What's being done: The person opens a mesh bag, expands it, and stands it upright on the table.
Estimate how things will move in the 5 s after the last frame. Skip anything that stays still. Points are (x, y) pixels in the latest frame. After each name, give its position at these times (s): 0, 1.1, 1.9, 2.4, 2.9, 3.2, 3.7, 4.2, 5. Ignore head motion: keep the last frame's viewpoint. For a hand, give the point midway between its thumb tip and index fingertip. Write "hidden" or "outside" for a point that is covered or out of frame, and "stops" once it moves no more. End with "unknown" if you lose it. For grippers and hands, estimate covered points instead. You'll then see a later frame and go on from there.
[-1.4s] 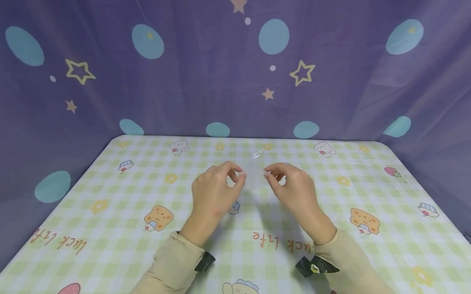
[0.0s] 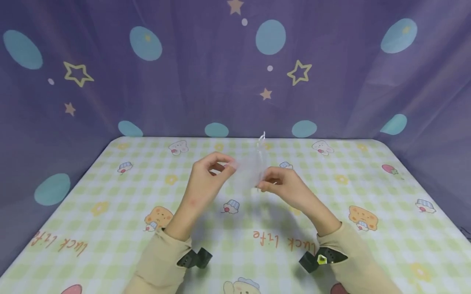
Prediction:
small translucent mesh bag: (249, 168) (254, 183) (252, 201) (254, 202) (249, 196) (248, 198) (247, 199) (249, 191) (247, 190)
left hand: (230, 164) (230, 168) (242, 183) (241, 188) (242, 185) (237, 187) (235, 195) (238, 179) (230, 177)
right hand: (253, 185) (268, 183) (263, 191) (262, 186) (251, 189) (254, 191) (252, 188) (249, 178) (254, 185)

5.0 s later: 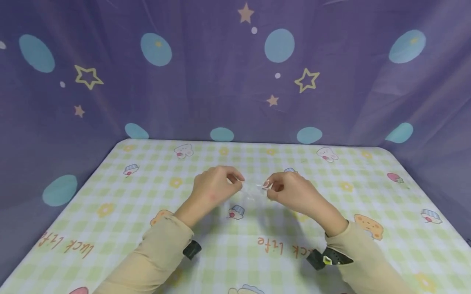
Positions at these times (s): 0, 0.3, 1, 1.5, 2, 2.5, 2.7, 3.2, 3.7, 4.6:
small translucent mesh bag: (254, 195) (254, 199) (248, 198) (245, 196) (245, 203) (243, 209) (243, 209) (244, 206) (242, 203) (238, 198)
left hand: (237, 182) (239, 187) (239, 177) (234, 175) (239, 182) (231, 192) (227, 187) (236, 185) (235, 178) (228, 175)
right hand: (261, 191) (258, 190) (257, 179) (258, 181) (250, 185) (251, 205) (256, 211) (253, 206) (249, 191) (254, 185)

